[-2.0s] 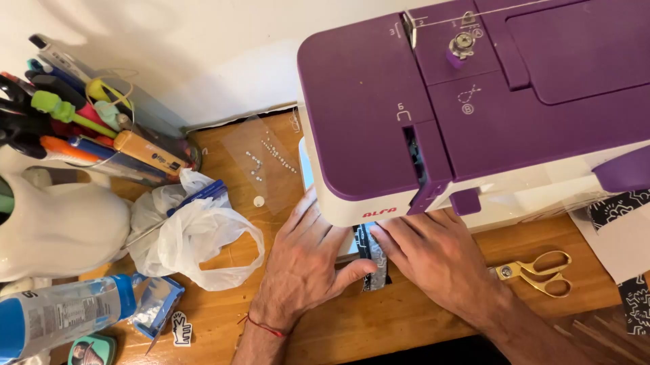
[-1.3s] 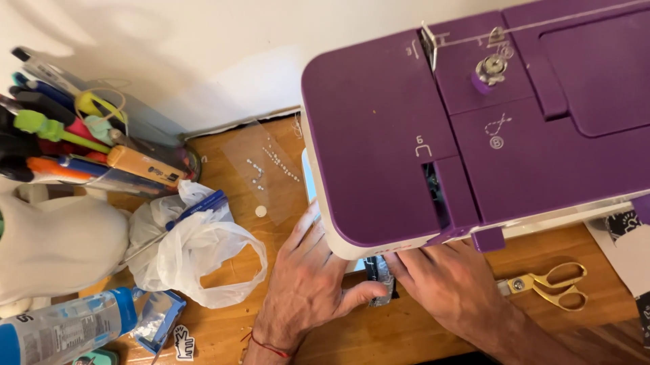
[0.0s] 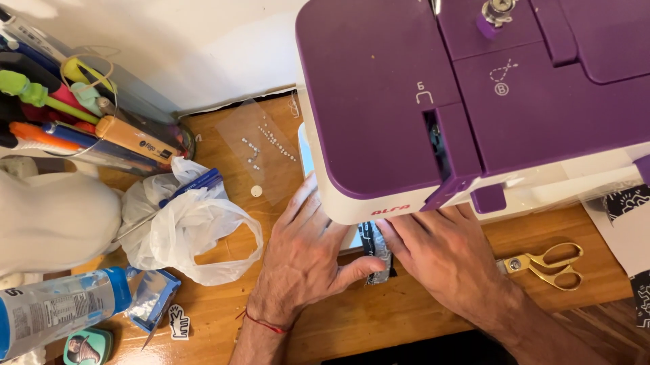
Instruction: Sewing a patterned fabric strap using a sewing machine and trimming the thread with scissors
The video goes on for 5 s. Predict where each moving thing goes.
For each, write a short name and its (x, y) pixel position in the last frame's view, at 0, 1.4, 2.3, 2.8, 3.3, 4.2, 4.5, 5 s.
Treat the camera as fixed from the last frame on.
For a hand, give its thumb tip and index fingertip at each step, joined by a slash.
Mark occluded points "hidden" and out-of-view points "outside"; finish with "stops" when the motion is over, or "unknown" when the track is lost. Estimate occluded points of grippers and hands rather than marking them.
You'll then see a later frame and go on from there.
left hand: (385, 266)/(367, 193) (392, 274)/(372, 191) (398, 280)/(377, 198) (398, 278)/(378, 194) (399, 276)/(369, 187) (393, 274)/(374, 184) (391, 270)/(379, 181) (395, 273)/(370, 193)
right hand: (384, 223)/(401, 233) (392, 238)/(398, 218) (437, 218)/(444, 216) (385, 245)/(390, 231) (386, 241)/(389, 231) (385, 227)/(397, 237) (389, 225)/(403, 240) (389, 229)/(398, 236)

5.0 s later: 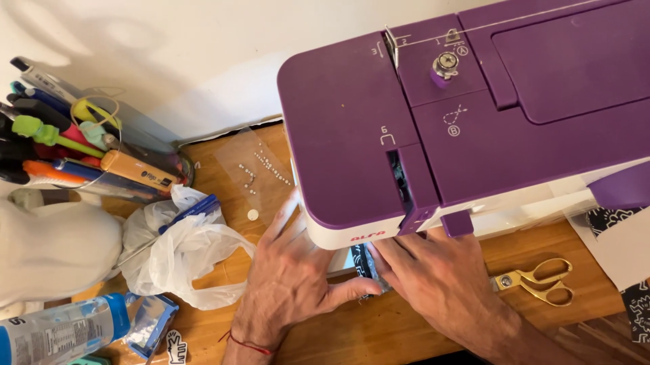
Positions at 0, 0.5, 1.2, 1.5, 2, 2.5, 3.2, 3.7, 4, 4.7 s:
black and white patterned fabric strap: (367, 265) (366, 261) (366, 260) (367, 259) (365, 260) (365, 257) (366, 252) (364, 254) (369, 255) (370, 255)
left hand: (383, 289)/(358, 213) (375, 283)/(357, 202) (360, 274)/(354, 200) (362, 268)/(351, 190) (361, 265)/(342, 194) (365, 256)/(341, 193) (366, 240)/(341, 187) (337, 241)/(353, 238) (345, 239)/(356, 240) (341, 242)/(362, 242)
right hand: (380, 246)/(389, 253) (379, 245)/(400, 259) (382, 234)/(402, 261) (379, 241)/(407, 267) (385, 231)/(394, 249) (378, 237)/(401, 254) (384, 234)/(407, 257) (376, 268)/(375, 257) (383, 261)/(383, 246) (381, 267)/(384, 245)

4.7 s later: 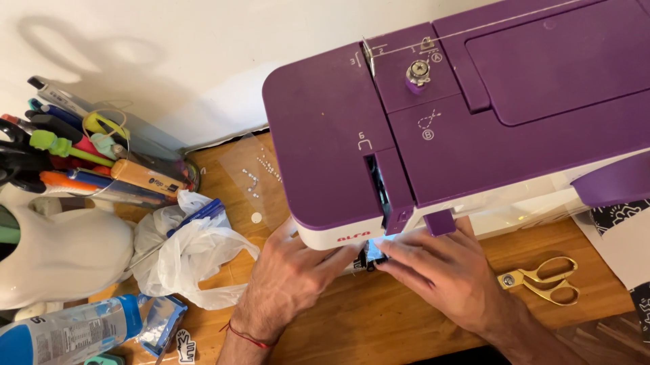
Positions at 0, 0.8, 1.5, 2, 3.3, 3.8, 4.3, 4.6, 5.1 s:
black and white patterned fabric strap: (368, 254) (368, 245) (357, 239) (360, 243) (367, 253) (368, 251) (370, 253) (364, 253) (361, 256)
left hand: (339, 242)/(359, 241) (368, 260)/(360, 261) (359, 229)/(335, 246) (362, 237)/(338, 219) (350, 257)/(356, 250) (343, 259)/(355, 259) (343, 258)/(358, 253) (358, 248)/(342, 232) (351, 260)/(354, 209)
right hand: (380, 266)/(381, 244) (392, 236)/(400, 229) (373, 250)/(379, 254) (378, 251)/(384, 243) (390, 271)/(379, 243) (403, 237)/(435, 260) (396, 255)/(382, 245) (387, 259)/(385, 253) (389, 257)/(396, 265)

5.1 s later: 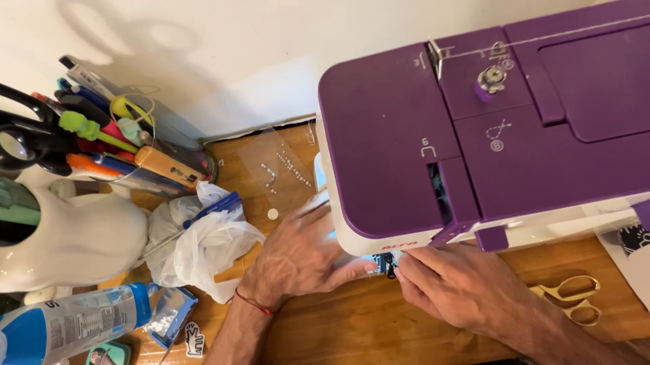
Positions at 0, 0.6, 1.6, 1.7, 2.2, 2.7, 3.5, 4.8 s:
black and white patterned fabric strap: (385, 264) (382, 261) (385, 257) (386, 256) (392, 250) (384, 254) (386, 259) (381, 247)
left hand: (378, 268)/(382, 215) (368, 259)/(370, 206) (361, 250)/(362, 191) (362, 250)/(362, 189) (372, 251)/(365, 232) (369, 253)/(356, 236) (354, 241)/(355, 236) (366, 251)/(368, 221)
right hand: (410, 266)/(418, 275) (397, 271)/(412, 269) (371, 285)/(410, 259) (372, 283)/(421, 270) (395, 282)/(411, 249) (396, 277)/(404, 254) (395, 254)/(405, 259) (402, 247)/(411, 257)

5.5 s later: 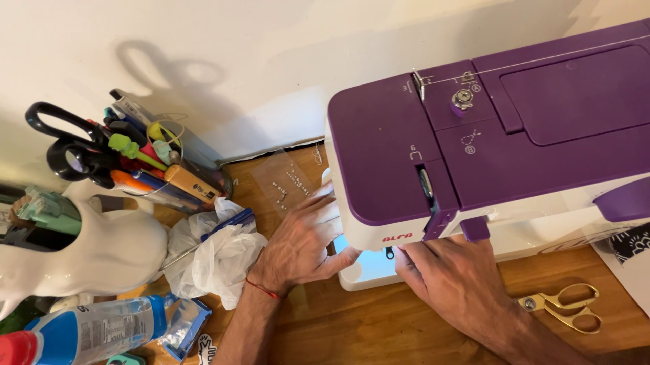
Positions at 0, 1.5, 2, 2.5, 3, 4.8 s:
black and white patterned fabric strap: (389, 250) (387, 245) (388, 243) (388, 240) (391, 238) (384, 237)
left hand: (362, 245)/(370, 213) (359, 233)/(365, 207) (360, 235)/(363, 206) (363, 235)/(365, 203) (398, 245)/(375, 226) (395, 236)/(369, 245)
right hand: (406, 248)/(411, 254) (404, 239)/(418, 264) (401, 241)/(413, 255) (402, 245)/(413, 250) (404, 240)/(425, 248) (583, 339)/(552, 314)

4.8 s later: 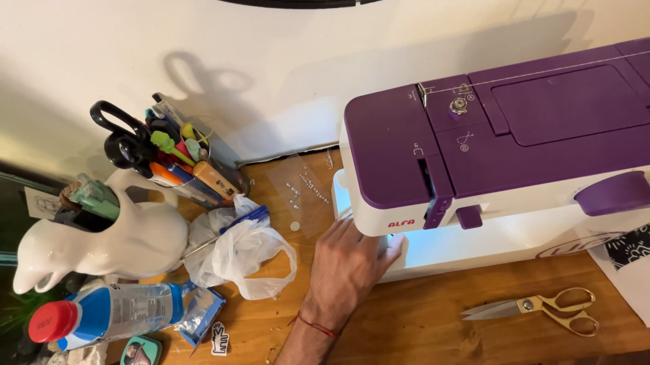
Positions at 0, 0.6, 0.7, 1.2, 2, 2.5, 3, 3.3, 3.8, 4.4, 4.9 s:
black and white patterned fabric strap: (389, 236) (383, 228) (383, 227) (379, 231) (346, 163) (347, 176) (362, 196) (373, 210) (393, 235) hidden hidden
left hand: (399, 236)/(374, 243) (368, 220)/(362, 218) (372, 224)/(362, 223) (369, 224)/(360, 230) (341, 139)/(334, 133) (349, 224)/(365, 204) (365, 205)/(373, 204) (377, 208)/(379, 197) (375, 212)/(376, 200) (353, 205)/(361, 210) (344, 203)/(358, 204)
right hand: (575, 337)/(546, 313) (417, 213)/(439, 217) (418, 224)/(437, 223) (384, 265)/(383, 245) (377, 274)/(379, 234) (402, 251)/(407, 231) (402, 257)/(397, 239) (415, 197)/(423, 198) (415, 203)/(431, 211) (399, 259)/(397, 245) (397, 257)/(404, 251)

